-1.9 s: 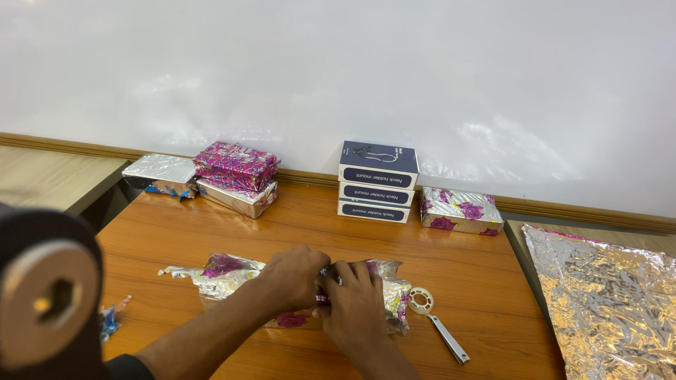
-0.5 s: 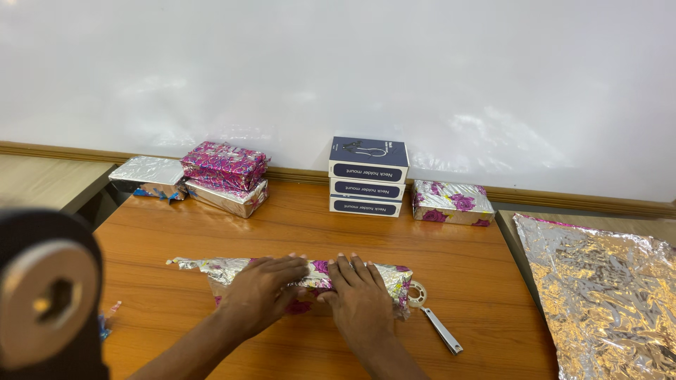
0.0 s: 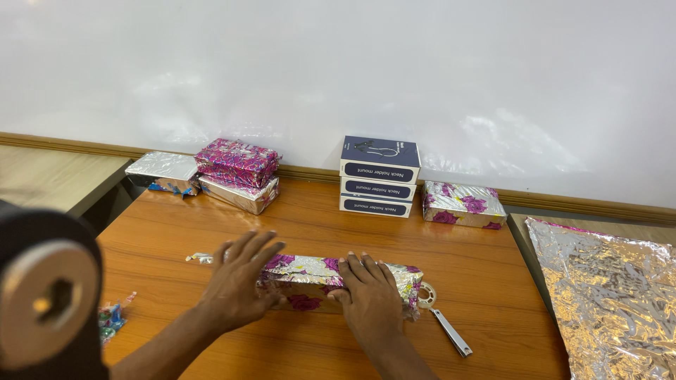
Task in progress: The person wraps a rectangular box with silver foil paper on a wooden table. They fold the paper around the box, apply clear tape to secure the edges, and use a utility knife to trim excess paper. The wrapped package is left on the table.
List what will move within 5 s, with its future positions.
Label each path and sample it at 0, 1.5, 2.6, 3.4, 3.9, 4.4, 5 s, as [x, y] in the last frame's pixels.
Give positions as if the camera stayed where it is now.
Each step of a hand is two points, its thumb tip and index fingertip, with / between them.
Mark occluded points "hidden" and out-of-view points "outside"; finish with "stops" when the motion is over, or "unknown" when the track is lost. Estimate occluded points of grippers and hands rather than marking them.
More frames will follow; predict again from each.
roll of clear tape: [425, 296] [425, 296] [425, 296] [425, 296] [423, 289] [420, 238] [397, 244]
left hand: [285, 298]/[284, 240] [329, 287]/[340, 257] [326, 281]/[340, 252] [327, 280]/[339, 251] [328, 279]/[339, 251] [327, 277]/[339, 249] [337, 278]/[347, 250]
right hand: [329, 293]/[344, 261] [349, 286]/[350, 254] [442, 322]/[448, 321] [411, 320]/[414, 312] [421, 305]/[423, 287] [422, 253]/[420, 244] [423, 220]/[398, 228]

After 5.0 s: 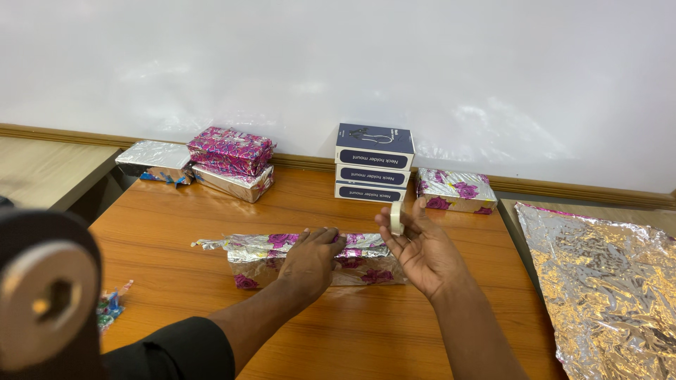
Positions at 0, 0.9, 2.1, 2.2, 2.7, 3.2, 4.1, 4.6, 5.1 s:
roll of clear tape: [397, 218] [366, 228] [345, 223] [343, 226] [349, 224] [354, 223] [353, 239] stops
left hand: [336, 263]/[345, 236] [332, 259]/[341, 248] [332, 265]/[333, 259] [331, 266]/[331, 260] [328, 264]/[334, 259] [340, 255]/[337, 245] [338, 248]/[332, 247] [337, 249]/[333, 247] [333, 247]/[331, 247]
right hand: [419, 204]/[395, 213] [362, 236]/[385, 213] [343, 234]/[351, 207] [341, 235]/[348, 209] [341, 240]/[347, 233] [353, 219]/[357, 210] [351, 236]/[358, 230] stops

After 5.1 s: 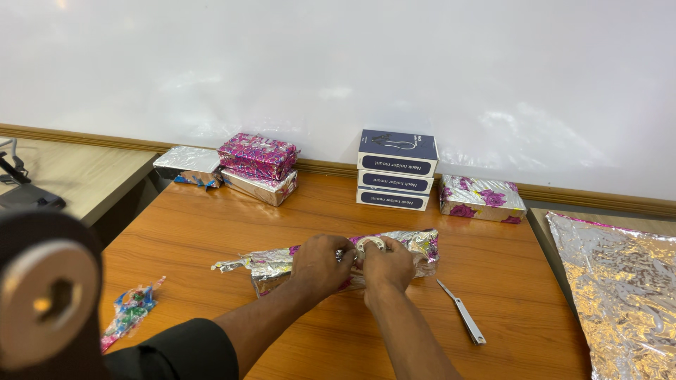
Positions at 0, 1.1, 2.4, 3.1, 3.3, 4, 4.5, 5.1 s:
roll of clear tape: [370, 248] [367, 251] [366, 252] [363, 254] [365, 257] [360, 242] [361, 238] [364, 235]
left hand: [351, 253]/[350, 254] [347, 256]/[347, 251] [350, 254]/[349, 252] [345, 248]/[342, 248] [344, 251]/[342, 249] [341, 244]/[343, 243] [343, 244]/[344, 243] [343, 271]/[345, 249]
right hand: [367, 244]/[377, 240] [363, 247]/[361, 246] [363, 245]/[369, 244] [363, 244]/[363, 247] [362, 246]/[361, 251] [364, 247]/[361, 229] [362, 244]/[357, 239] [367, 233]/[365, 224]

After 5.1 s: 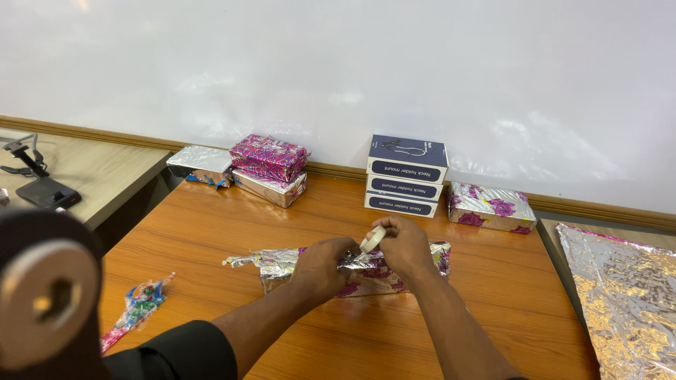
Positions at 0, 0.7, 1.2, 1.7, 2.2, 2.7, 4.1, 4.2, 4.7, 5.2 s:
roll of clear tape: [373, 240] [363, 250] [368, 248] [364, 248] [361, 255] [371, 243] [387, 245] [383, 242] [367, 253] [364, 255]
left hand: [350, 275]/[353, 253] [343, 269]/[347, 269] [346, 272]/[349, 248] [345, 272]/[349, 255] [343, 270]/[350, 256] [350, 259]/[350, 257] [350, 268]/[350, 261] stops
right hand: [375, 238]/[374, 229] [364, 242]/[360, 233] [372, 244]/[368, 232] [367, 243]/[361, 230] [362, 249]/[357, 239] [366, 238]/[364, 233] [382, 237]/[387, 226] [381, 238]/[385, 227] [366, 244]/[362, 233] [367, 247]/[362, 237]

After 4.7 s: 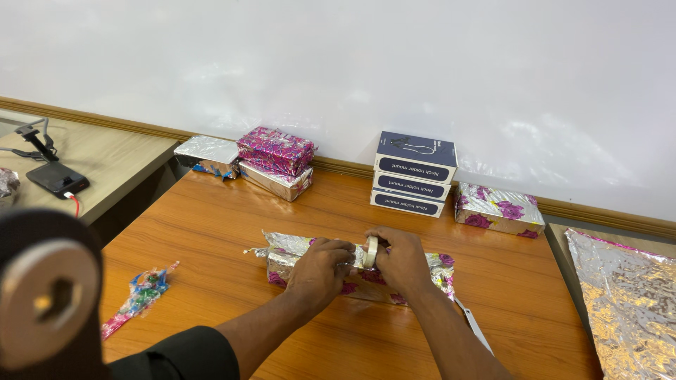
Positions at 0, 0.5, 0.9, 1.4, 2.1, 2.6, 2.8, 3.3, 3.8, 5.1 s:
roll of clear tape: [371, 252] [368, 254] [365, 256] [365, 260] [374, 259] [374, 259] [375, 258] [375, 259] [376, 258] [373, 266]
left hand: [350, 269]/[353, 261] [349, 270]/[352, 261] [348, 267]/[351, 262] [345, 272]/[351, 256] [364, 283]/[357, 258] [355, 266]/[354, 264] [357, 265]/[355, 263] [355, 265]/[353, 262] [361, 277]/[357, 260] [350, 271]/[351, 268]
right hand: [371, 243]/[367, 232] [371, 247]/[367, 236] [371, 249]/[364, 240] [360, 257]/[360, 250] [376, 261]/[369, 245] [374, 259]/[369, 243] [370, 253]/[370, 247] [375, 261]/[372, 247] [374, 257]/[370, 247] [371, 267]/[365, 257]

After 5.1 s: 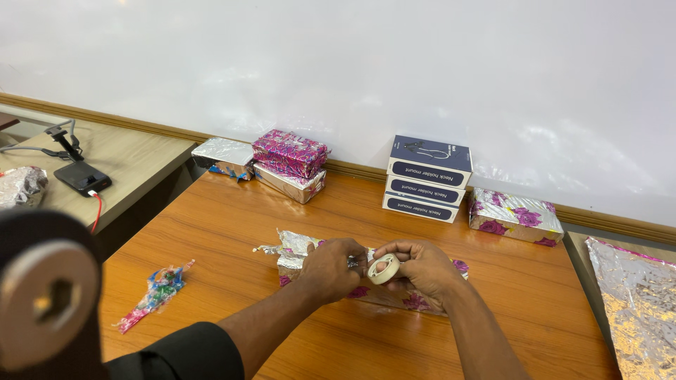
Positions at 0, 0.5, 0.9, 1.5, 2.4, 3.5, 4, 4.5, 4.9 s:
roll of clear tape: [383, 269] [383, 260] [378, 256] [379, 254] [376, 263] [378, 269] [376, 274] [374, 281] [375, 285]
left hand: [360, 273]/[361, 270] [361, 267]/[363, 259] [356, 273]/[362, 256] [355, 272]/[363, 259] [363, 277]/[362, 248] [368, 279]/[371, 255] stops
right hand: [381, 270]/[376, 260] [386, 262]/[378, 251] [389, 256]/[377, 246] [391, 253]/[377, 245] [388, 260]/[375, 251] [380, 263]/[374, 257] [374, 270]/[373, 261] [381, 276]/[374, 266] [390, 277]/[370, 267]

